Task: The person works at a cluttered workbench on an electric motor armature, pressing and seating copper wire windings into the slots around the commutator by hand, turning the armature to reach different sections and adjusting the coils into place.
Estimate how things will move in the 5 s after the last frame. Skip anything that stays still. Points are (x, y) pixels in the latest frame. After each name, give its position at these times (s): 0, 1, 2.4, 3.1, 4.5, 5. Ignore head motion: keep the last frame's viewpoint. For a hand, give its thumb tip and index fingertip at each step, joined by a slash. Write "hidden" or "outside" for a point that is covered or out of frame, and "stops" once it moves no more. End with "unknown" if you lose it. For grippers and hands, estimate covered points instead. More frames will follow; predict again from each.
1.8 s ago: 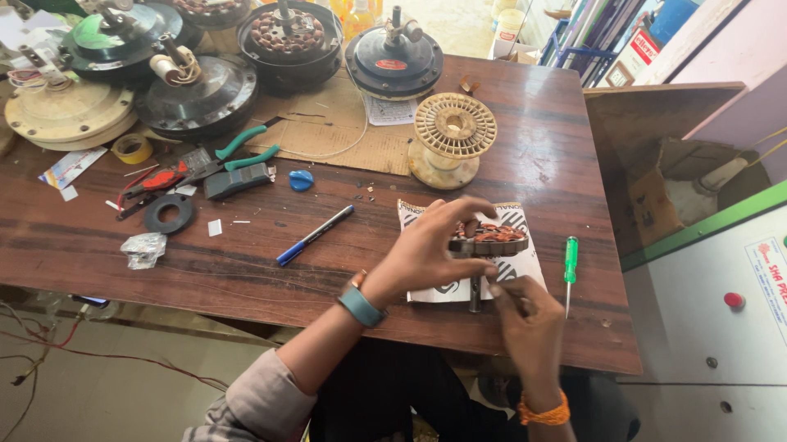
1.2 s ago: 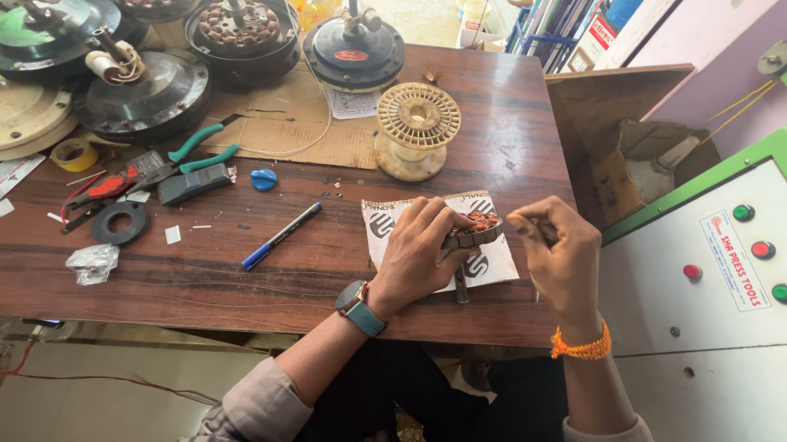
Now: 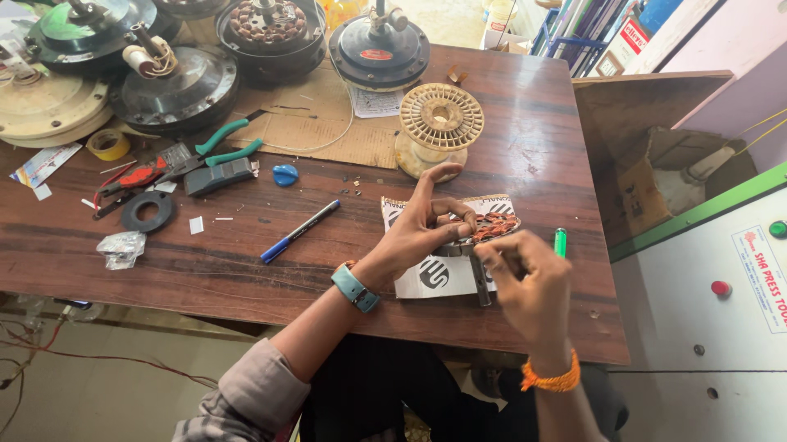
left hand: (471, 230)/(458, 167) (469, 251)/(486, 223) (457, 225)/(457, 180) (483, 261)/(487, 227) (481, 233)/(462, 162) (462, 233)/(472, 176)
right hand: (479, 246)/(486, 250) (546, 226)/(551, 228) (455, 258)/(460, 261) (495, 291)/(496, 294) (474, 212)/(491, 207) (474, 268)/(474, 275)

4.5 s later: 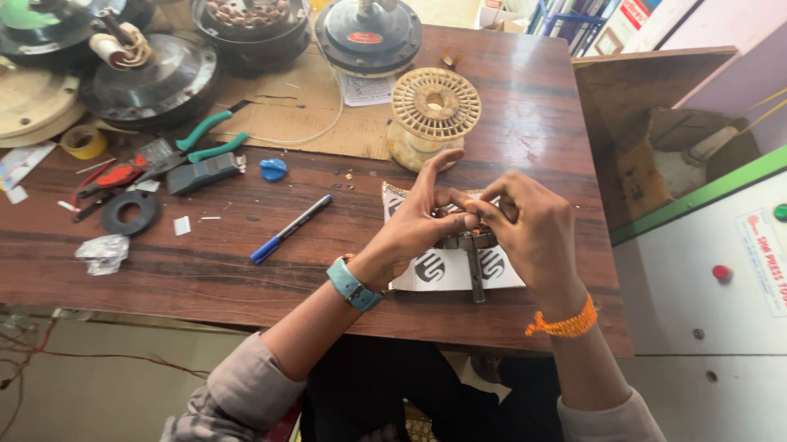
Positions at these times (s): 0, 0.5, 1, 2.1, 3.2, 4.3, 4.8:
copper-wound motor armature with steel shaft: (473, 236) (479, 229) (489, 229) (482, 238) (479, 228) (489, 229) (486, 232)
left hand: (479, 225)/(459, 150) (460, 225)/(468, 166) (493, 254)/(495, 220) (490, 220)/(470, 161) (456, 229)/(468, 190) (486, 250)/(492, 222) (488, 257)/(498, 220)
right hand: (472, 203)/(489, 198) (472, 260)/(473, 267) (510, 279)/(508, 280) (493, 199)/(505, 193) (465, 274)/(465, 276) (545, 202)/(553, 197) (502, 190)/(510, 185)

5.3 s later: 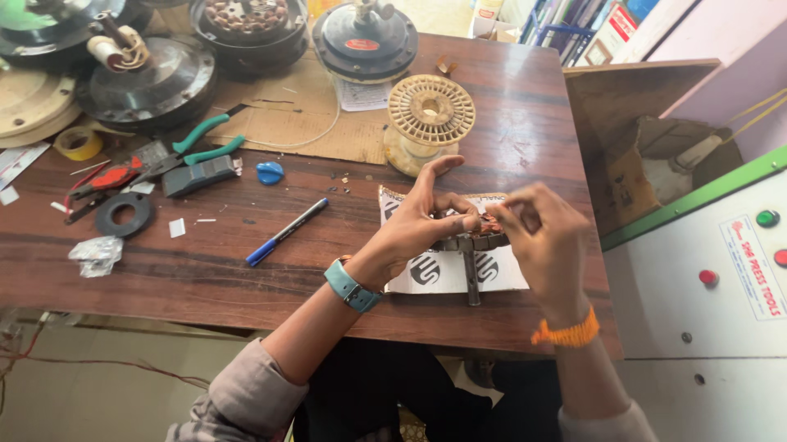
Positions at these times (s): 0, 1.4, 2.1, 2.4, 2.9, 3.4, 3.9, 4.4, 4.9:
left hand: (476, 224)/(458, 160) (481, 255)/(490, 223) (481, 219)/(461, 170) (475, 228)/(458, 159) (461, 234)/(461, 157) (474, 251)/(485, 225) (476, 254)/(489, 227) (482, 230)/(476, 179) (464, 233)/(461, 162)
right hand: (489, 204)/(507, 203) (528, 215)/(535, 208) (482, 205)/(500, 201) (475, 207)/(485, 201) (464, 269)/(470, 273) (517, 273)/(518, 278) (516, 220)/(526, 223) (495, 197)/(506, 193) (482, 235)/(490, 231)

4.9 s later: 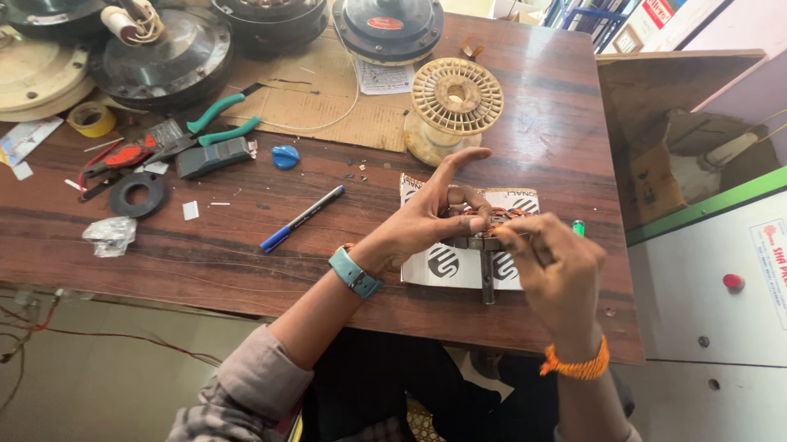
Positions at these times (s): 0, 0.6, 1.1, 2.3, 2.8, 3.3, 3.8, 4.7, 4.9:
copper-wound motor armature with steel shaft: (487, 235) (506, 221) (482, 223) (503, 231) (506, 230) (496, 227) (502, 226) (510, 229) (511, 229)
left hand: (482, 227)/(482, 153) (490, 222)/(504, 195) (458, 229)/(462, 226) (509, 252)/(522, 220) (517, 253)/(518, 192) (499, 222)/(492, 151) (502, 254)/(505, 210) (509, 249)/(512, 220) (510, 249)/(516, 219)
right hand: (501, 229)/(509, 225) (493, 260)/(501, 264) (468, 266)/(473, 269) (549, 212)/(558, 210) (523, 189)/(532, 185) (504, 217)/(515, 213) (487, 283)/(488, 288) (539, 225)/(542, 218) (543, 222)/(543, 219)

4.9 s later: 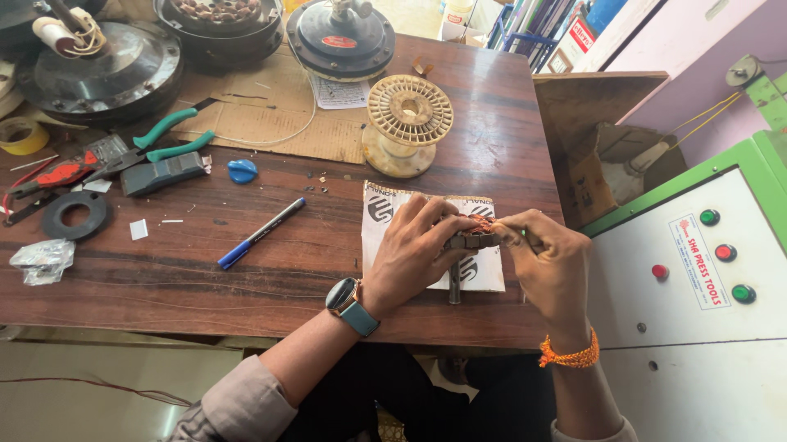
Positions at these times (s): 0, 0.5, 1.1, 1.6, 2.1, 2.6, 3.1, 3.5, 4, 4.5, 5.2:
left hand: (469, 253)/(473, 224) (470, 221)/(440, 160) (444, 231)/(434, 156) (460, 262)/(458, 181) (454, 255)/(457, 227) (471, 251)/(452, 169) (459, 233)/(449, 157) (451, 232)/(459, 204) (474, 257)/(471, 215) (469, 260)/(471, 227) (473, 220)/(442, 164)
right hand: (498, 226)/(498, 222) (471, 203)/(469, 198) (448, 259)/(454, 258) (461, 286)/(462, 288) (513, 235)/(521, 237) (474, 187)/(488, 187) (472, 239)/(483, 234) (460, 272)/(465, 278) (461, 294)/(463, 294) (526, 244)/(526, 239) (479, 202)/(486, 194)

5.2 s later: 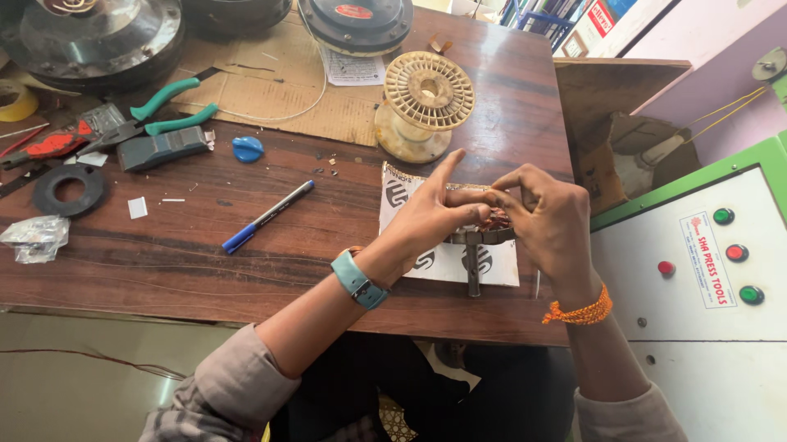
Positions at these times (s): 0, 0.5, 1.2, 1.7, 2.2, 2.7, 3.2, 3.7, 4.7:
left hand: (485, 211)/(454, 150) (466, 221)/(459, 148) (487, 250)/(499, 211) (480, 250)/(494, 216) (483, 217)/(459, 154) (473, 222)/(455, 144) (451, 222)/(461, 147) (478, 254)/(494, 192) (479, 222)/(442, 132)
right hand: (491, 192)/(499, 184) (481, 247)/(489, 242) (512, 276)/(510, 271) (535, 219)/(538, 221) (496, 200)/(491, 194) (477, 227)/(482, 219) (459, 266)/(460, 268) (490, 268)/(488, 265) (478, 198)/(490, 191)

